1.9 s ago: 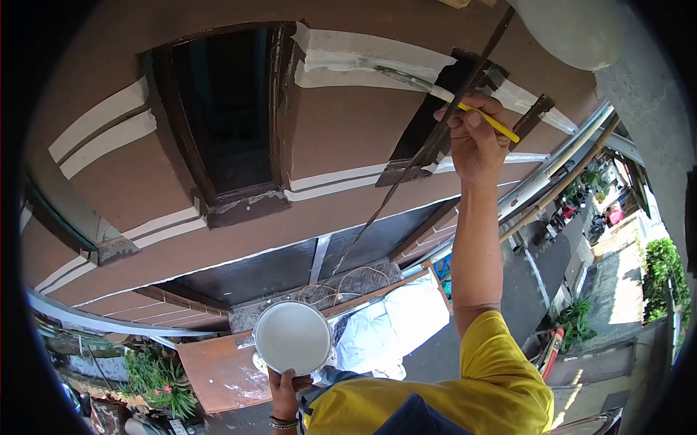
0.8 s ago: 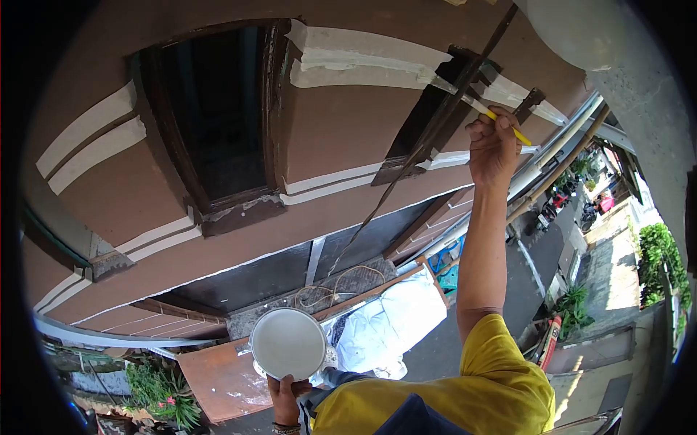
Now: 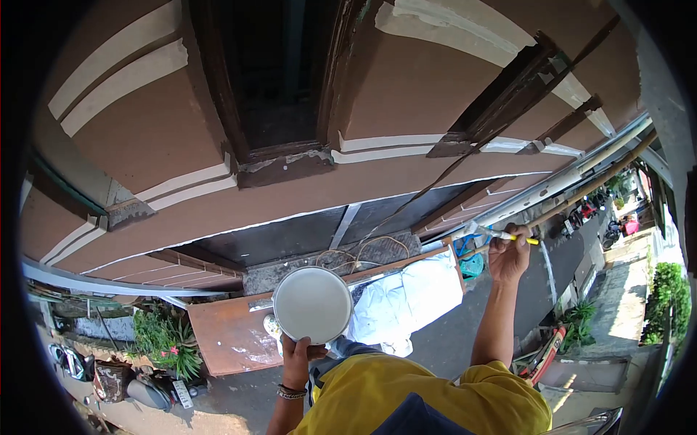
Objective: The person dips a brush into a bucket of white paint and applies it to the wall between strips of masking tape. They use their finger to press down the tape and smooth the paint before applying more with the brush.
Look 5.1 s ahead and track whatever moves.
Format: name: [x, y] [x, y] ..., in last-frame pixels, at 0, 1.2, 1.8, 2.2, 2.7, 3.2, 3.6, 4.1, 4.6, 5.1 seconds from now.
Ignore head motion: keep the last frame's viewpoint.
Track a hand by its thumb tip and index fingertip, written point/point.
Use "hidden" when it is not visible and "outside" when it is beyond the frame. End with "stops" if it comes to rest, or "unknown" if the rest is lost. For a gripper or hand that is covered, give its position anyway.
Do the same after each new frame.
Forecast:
yellow-handled paintbrush: [503, 235] [419, 182] [371, 188] [390, 183] [307, 201] [377, 162] [365, 163] [390, 175] [405, 161] [468, 161]
white paint bucket: [311, 306] [318, 300] [308, 299] [306, 298] [296, 305] [295, 305] [296, 305] [300, 306] [299, 303] [304, 301]
left hand: [307, 338]/[303, 326] [310, 333]/[306, 318] [300, 333]/[300, 321] [298, 332]/[296, 319] [291, 338]/[290, 326] [289, 337]/[286, 324] [290, 338]/[286, 324] [294, 339]/[291, 324] [294, 336]/[293, 324] [297, 335]/[297, 323]
right hand: [525, 239]/[516, 230] [408, 180]/[431, 145] [365, 194]/[394, 148] [378, 189]/[408, 146] [296, 209]/[328, 158] [348, 154]/[361, 158] [346, 154]/[358, 158] [355, 160]/[370, 177] [371, 150]/[384, 167] [450, 145]/[450, 156]

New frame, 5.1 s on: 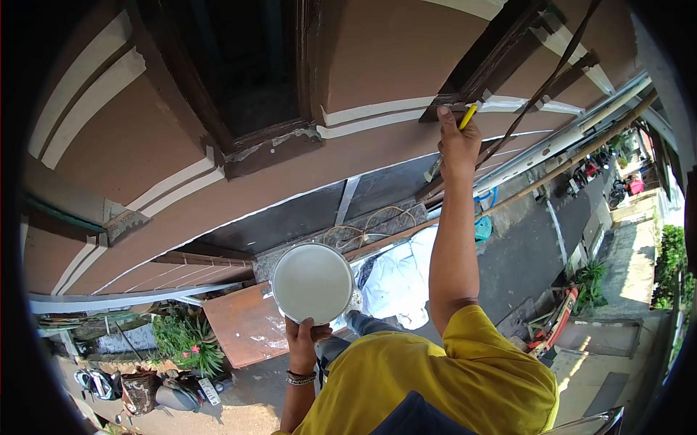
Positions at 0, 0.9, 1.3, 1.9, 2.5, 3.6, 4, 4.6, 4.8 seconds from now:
yellow-handled paintbrush: [464, 123] [353, 266] [332, 261] [341, 256] [376, 267] [348, 255] [409, 219] [514, 182] [476, 154]
white paint bucket: [311, 284] [326, 280] [331, 281] [331, 277] [334, 263] stops
left hand: [308, 319]/[306, 306] [321, 317]/[309, 299] [330, 319]/[301, 297] [328, 317]/[298, 295] [325, 306]/[315, 287] stops
right hand: [443, 107]/[444, 119] [357, 270]/[350, 264] [331, 266]/[324, 255] [340, 260]/[337, 254] [383, 271]/[376, 261] [351, 262]/[345, 255] [434, 242]/[417, 219] [536, 204]/[525, 190] [494, 167]/[485, 154]

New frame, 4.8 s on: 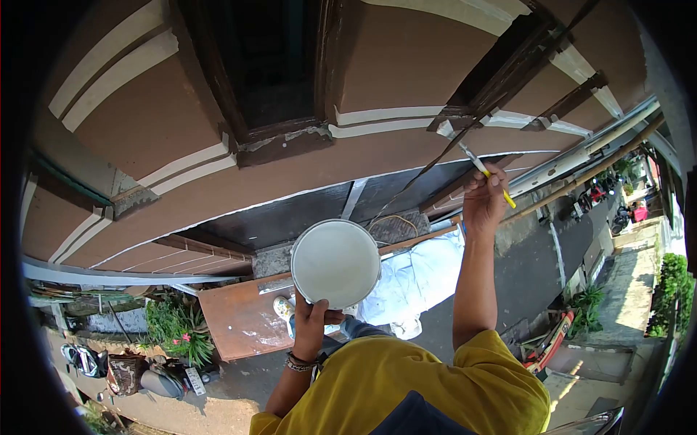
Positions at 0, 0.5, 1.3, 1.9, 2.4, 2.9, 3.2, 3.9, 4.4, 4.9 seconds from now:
yellow-handled paintbrush: [479, 165] [435, 154] [437, 148] [466, 148] [466, 148] [474, 153] [467, 170] [445, 164] [451, 168] [446, 161]
white paint bucket: [334, 264] [338, 268] [337, 270] [336, 271] [336, 273] [337, 276] [337, 282] [319, 290] stops
left hand: [323, 301]/[315, 282] [327, 303]/[320, 284] [325, 306]/[319, 288] [324, 307]/[319, 289] [324, 308]/[320, 292] [326, 309]/[320, 293] [320, 313]/[318, 295] [300, 319]/[301, 305] [294, 323]/[295, 308] [295, 323]/[297, 310]
right hand: [496, 179]/[488, 166] [452, 164]/[443, 152] [458, 154]/[446, 145] [483, 155]/[474, 146] [477, 158]/[471, 146] [489, 167]/[482, 155] [481, 188]/[475, 174] [451, 174]/[448, 162] [458, 183]/[453, 170] [453, 173]/[449, 161]

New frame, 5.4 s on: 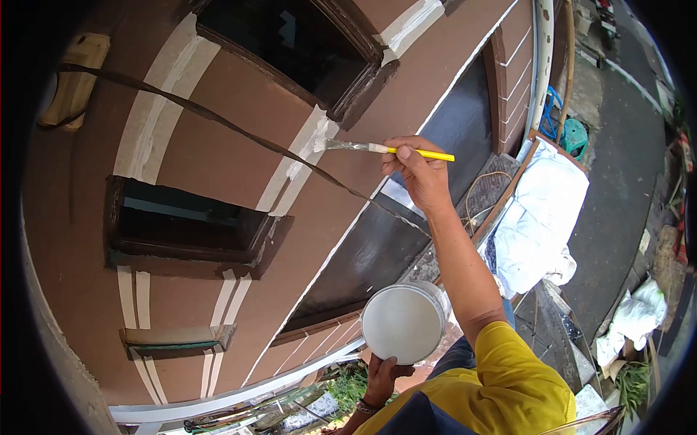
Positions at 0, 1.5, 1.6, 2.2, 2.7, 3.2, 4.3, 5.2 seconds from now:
yellow-handled paintbrush: [383, 149] [394, 135] [388, 133] [437, 148] [355, 214] [331, 217] [342, 226] [335, 227]
right hand: [401, 148]/[389, 143] [413, 133]/[398, 130] [409, 128]/[394, 125] [467, 155]/[451, 146] [364, 236]/[353, 218] [351, 236]/[327, 223] [353, 247]/[345, 225] [353, 240]/[339, 224]

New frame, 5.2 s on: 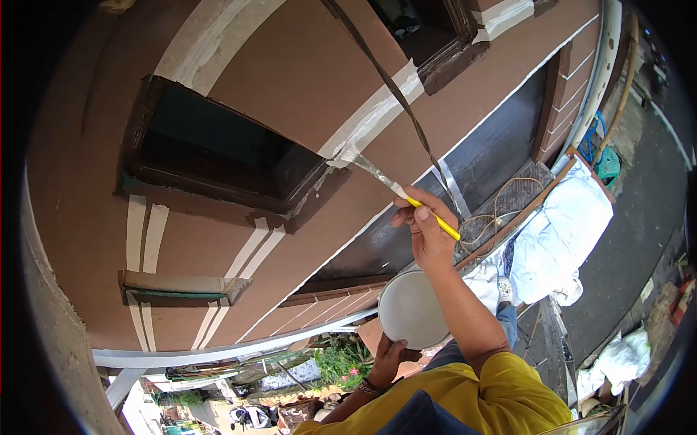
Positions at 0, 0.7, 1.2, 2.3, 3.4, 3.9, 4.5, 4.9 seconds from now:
yellow-handled paintbrush: [400, 191] [371, 215] [384, 206] [366, 219] [378, 211] [400, 179] [378, 211] [444, 150]
right hand: [418, 209]/[404, 189] [388, 237]/[365, 223] [387, 233]/[382, 208] [381, 244]/[359, 227] [393, 238]/[378, 217] [403, 204]/[402, 179] [389, 230]/[382, 210] [437, 172]/[443, 146]

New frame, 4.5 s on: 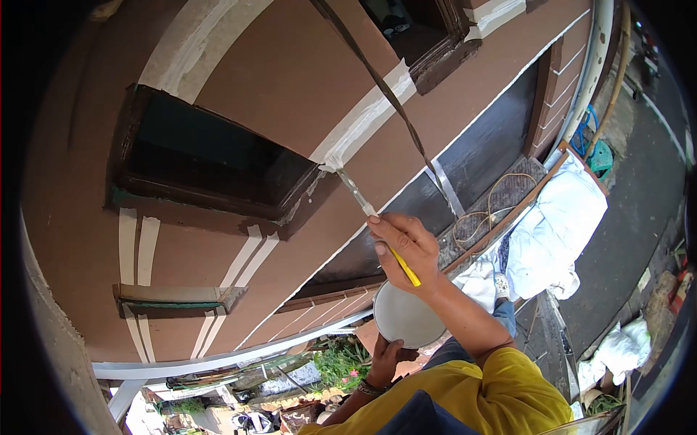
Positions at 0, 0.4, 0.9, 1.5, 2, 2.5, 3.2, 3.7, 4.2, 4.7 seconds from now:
yellow-handled paintbrush: [372, 215] [439, 152] [411, 164] [364, 216] [388, 200] [381, 202] [391, 193] [436, 277] [531, 289] [482, 292]
right hand: [384, 234]/[377, 214] [432, 174]/[437, 148] [413, 190]/[411, 165] [375, 242]/[364, 221] [407, 219]/[393, 197] [395, 220]/[384, 203] [409, 212]/[398, 196] [460, 287]/[439, 276] [554, 298]/[533, 285] [497, 288]/[488, 284]

